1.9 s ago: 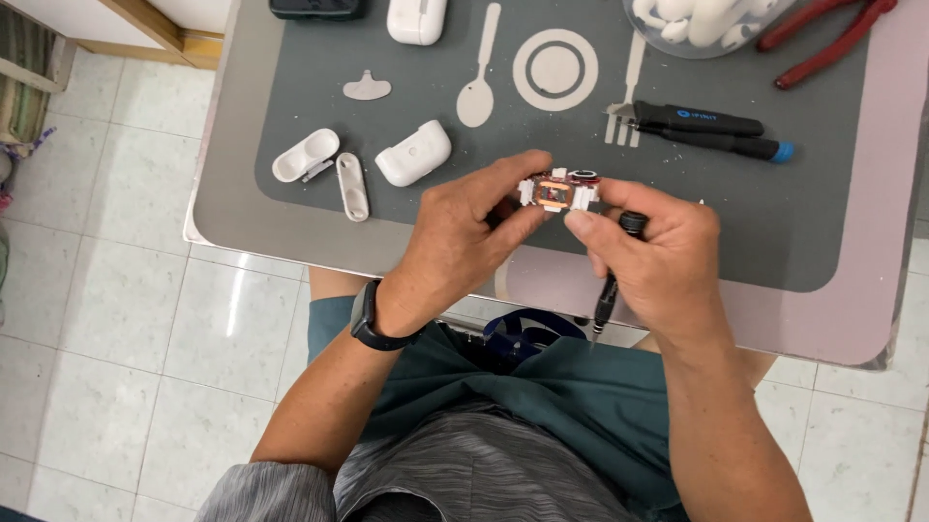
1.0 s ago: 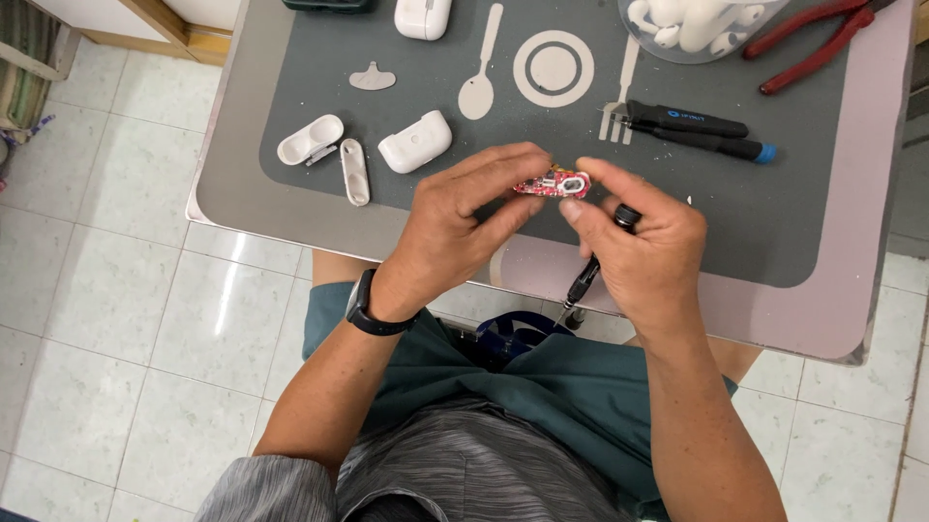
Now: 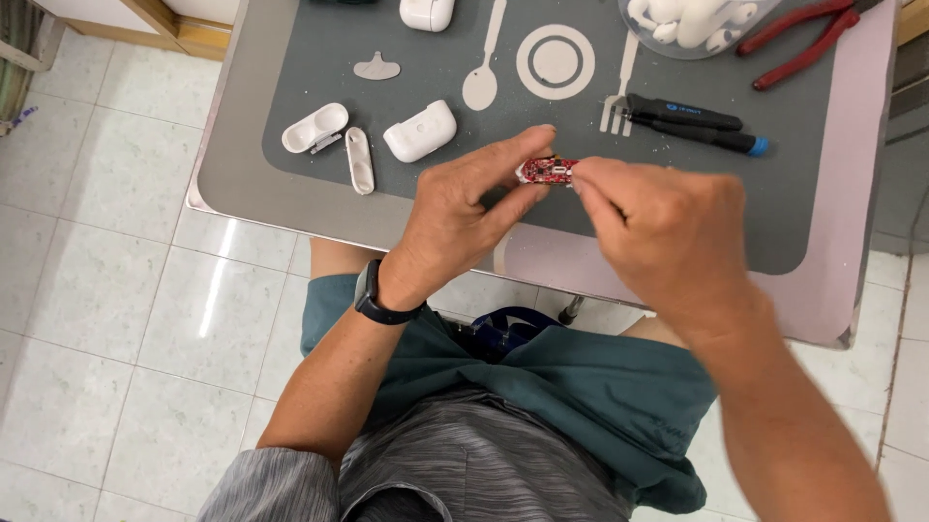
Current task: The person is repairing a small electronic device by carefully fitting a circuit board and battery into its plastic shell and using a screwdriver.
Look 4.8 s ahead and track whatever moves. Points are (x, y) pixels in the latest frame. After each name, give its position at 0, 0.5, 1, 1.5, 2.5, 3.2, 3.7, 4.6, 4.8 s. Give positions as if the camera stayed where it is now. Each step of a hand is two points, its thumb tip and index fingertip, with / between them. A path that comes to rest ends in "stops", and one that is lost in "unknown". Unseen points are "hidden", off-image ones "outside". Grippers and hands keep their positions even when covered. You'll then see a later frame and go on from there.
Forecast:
black precision screwdriver: (640, 253) (665, 277) (617, 330) (613, 312) (682, 231) (684, 235) (676, 228) (674, 181) (658, 172)
left hand: (544, 189)/(546, 135) (537, 189)/(552, 157) (591, 260)/(602, 240) (577, 230)/(592, 232) (583, 219)/(588, 235) (587, 224)/(591, 243) (585, 226)/(583, 246) (561, 179)/(570, 161) (559, 178)/(568, 161)
right hand: (591, 172)/(587, 192) (637, 167)/(630, 170) (601, 243)/(590, 251) (611, 219)/(599, 219) (750, 210)/(767, 173) (746, 212)/(759, 174) (697, 213)/(726, 163) (679, 158)/(699, 105) (664, 147)/(661, 103)

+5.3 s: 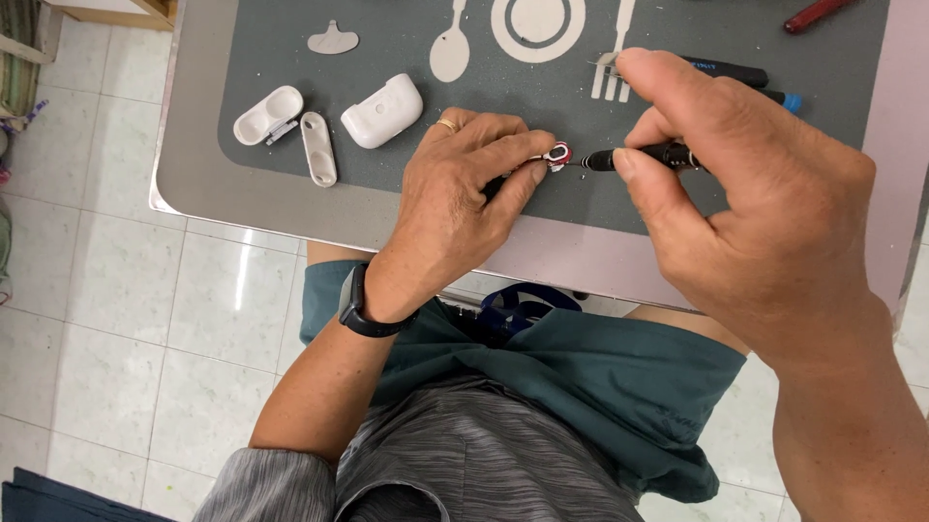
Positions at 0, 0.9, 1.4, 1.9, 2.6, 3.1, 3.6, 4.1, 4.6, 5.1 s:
red circuit board and battery assembly: (549, 157) (550, 156) (547, 162) (547, 159) (543, 162) (543, 162) (541, 164) (519, 134) (526, 142) (517, 145)
black precision screwdriver: (639, 158) (630, 159) (595, 130) (593, 135) (592, 130) (608, 114) (622, 97) (638, 81) (602, 115) (602, 115)
left hand: (542, 162)/(555, 142) (544, 161)/(555, 145) (541, 161)/(558, 146) (544, 166)/(554, 144) (539, 167)/(554, 151) (539, 167)/(557, 148) (536, 168)/(556, 145) (504, 160)/(499, 104) (503, 163)/(515, 113) (485, 164)/(501, 112)
right hand: (639, 130)/(628, 76) (640, 131)/(609, 91) (564, 127)/(566, 65) (614, 121)/(538, 78) (589, 108)/(553, 62) unknown

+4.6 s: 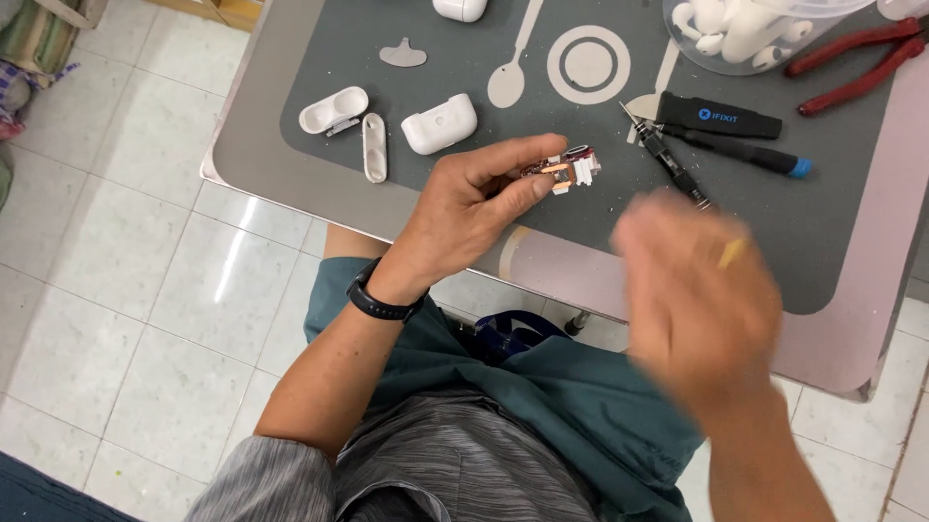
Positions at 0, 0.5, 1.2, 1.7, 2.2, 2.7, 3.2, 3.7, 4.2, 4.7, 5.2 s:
red circuit board and battery assembly: (565, 170) (555, 171) (595, 204) (611, 204) (607, 210) (609, 207) (593, 205) (611, 211) stops
white earbud case shell: (440, 123) (440, 123) (440, 123) (440, 123) (440, 123) (440, 123) (512, 200) (504, 197) (507, 200) stops
white case lid with hinge: (334, 110) (334, 110) (334, 110) (334, 110) (319, 101) (314, 103) stops
left hand: (545, 183)/(561, 143) (529, 182)/(549, 140) (519, 223)/(517, 193) (313, 184)/(283, 141) (309, 118)/(318, 70) (412, 140)/(386, 96) (505, 209)/(499, 188) (492, 205)/(496, 189) (498, 208)/(500, 191) (499, 214)/(503, 201) (495, 213)/(504, 201)
right hand: (641, 246)/(623, 229) (733, 419)/(724, 374) (609, 209)/(623, 177) (626, 205)/(648, 165) (621, 210)/(641, 174) (624, 212)/(644, 175) (600, 224)/(619, 191) (629, 223)/(654, 182) (627, 220)/(653, 178) (627, 216)/(645, 182) (626, 218)/(645, 182)

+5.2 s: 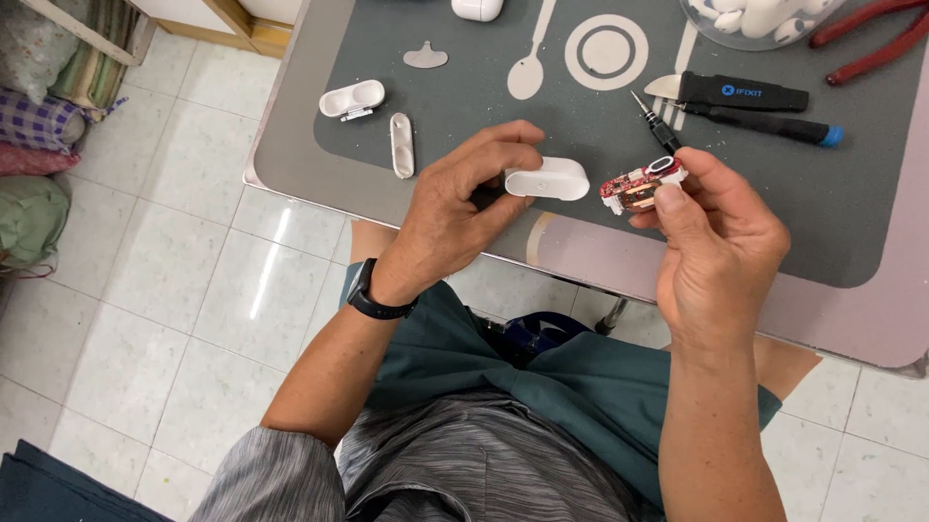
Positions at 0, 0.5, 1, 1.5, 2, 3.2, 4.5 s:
red circuit board and battery assembly: (643, 184) (639, 184) (636, 185) (590, 199) (574, 229) (607, 211) (612, 175)
white earbud case shell: (547, 180) (554, 179) (575, 181) (570, 179) (569, 170) (584, 199) (585, 156)
left hand: (531, 190)/(541, 174) (535, 192)/(546, 166) (543, 200)/(574, 172) (553, 204)/(572, 193) (538, 190)/(563, 190) (568, 226)/(595, 206) (575, 161)/(581, 108)
right hand: (664, 188)/(681, 152) (656, 191)/(685, 151) (639, 204)/(661, 187) (592, 222)/(581, 219) (598, 246)/(589, 222) (612, 237)/(601, 228) (596, 175)/(609, 147)

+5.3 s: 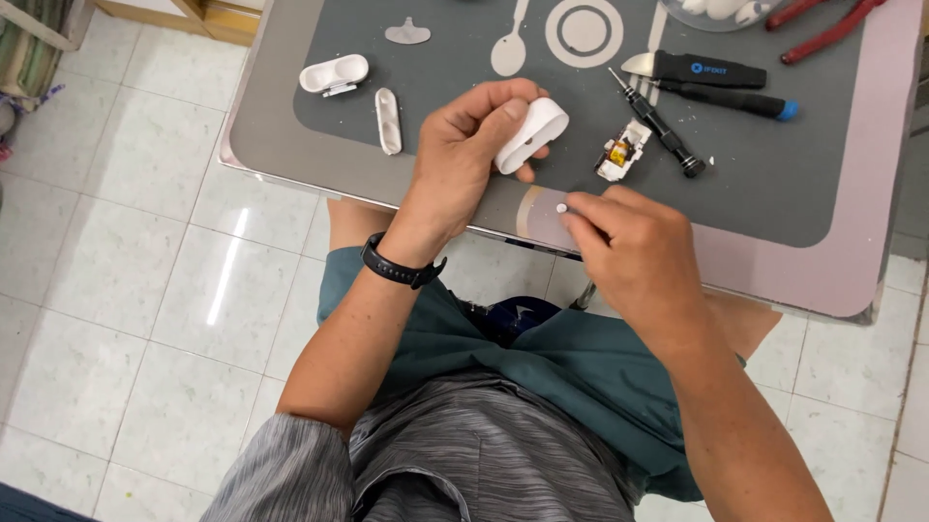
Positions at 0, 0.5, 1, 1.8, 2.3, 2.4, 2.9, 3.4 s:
red circuit board and battery assembly: (623, 151) (623, 151) (623, 151) (623, 151) (634, 159) (629, 145) (613, 128) (613, 133)
white earbud case shell: (531, 135) (530, 135) (529, 128) (529, 126) (534, 119) (530, 113) (528, 118) (554, 115)
small round white button: (560, 207) (558, 180) hidden hidden hidden hidden hidden hidden
left hand: (520, 104)/(542, 99) (519, 112)/(537, 97) (520, 113)/(521, 83) (522, 95)/(536, 88) (531, 98)/(532, 78) (526, 101)/(525, 74) (523, 97)/(526, 70) (546, 93)/(548, 71)
right hand: (571, 213)/(565, 204) (571, 185)/(555, 200) (541, 136)/(534, 141) (567, 161)/(566, 139) (624, 152)/(659, 215) (606, 149)/(652, 189) (615, 126)/(619, 113) (623, 130)/(628, 112)

